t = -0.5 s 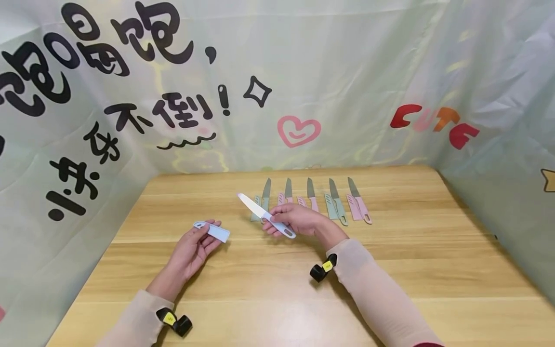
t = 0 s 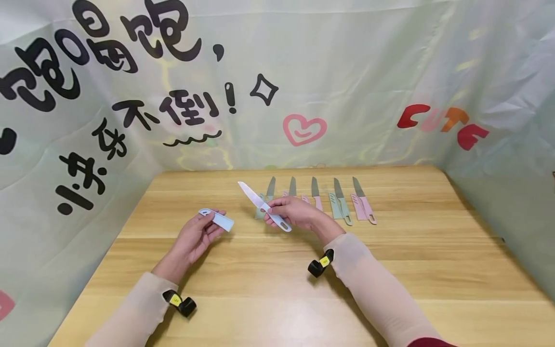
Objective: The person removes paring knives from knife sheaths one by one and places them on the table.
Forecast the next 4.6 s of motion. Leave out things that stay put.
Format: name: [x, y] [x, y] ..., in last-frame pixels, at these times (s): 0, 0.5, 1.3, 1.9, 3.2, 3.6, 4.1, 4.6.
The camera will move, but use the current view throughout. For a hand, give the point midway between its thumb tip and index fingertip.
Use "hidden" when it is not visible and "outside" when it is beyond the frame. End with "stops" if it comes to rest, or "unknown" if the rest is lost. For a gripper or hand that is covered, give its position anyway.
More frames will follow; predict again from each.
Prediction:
light blue paring knife: [265, 206] [261, 205] [259, 198] [255, 194] [250, 195] [250, 197] stops
light blue knife sheath: [217, 219] [216, 210] [222, 204] [222, 200] [232, 203] [234, 204] stops
left hand: [218, 213] [218, 204] [224, 197] [225, 193] [237, 197] stops
right hand: [270, 211] [265, 210] [262, 201] [257, 196] [252, 196] [252, 199] [252, 202] [255, 196]

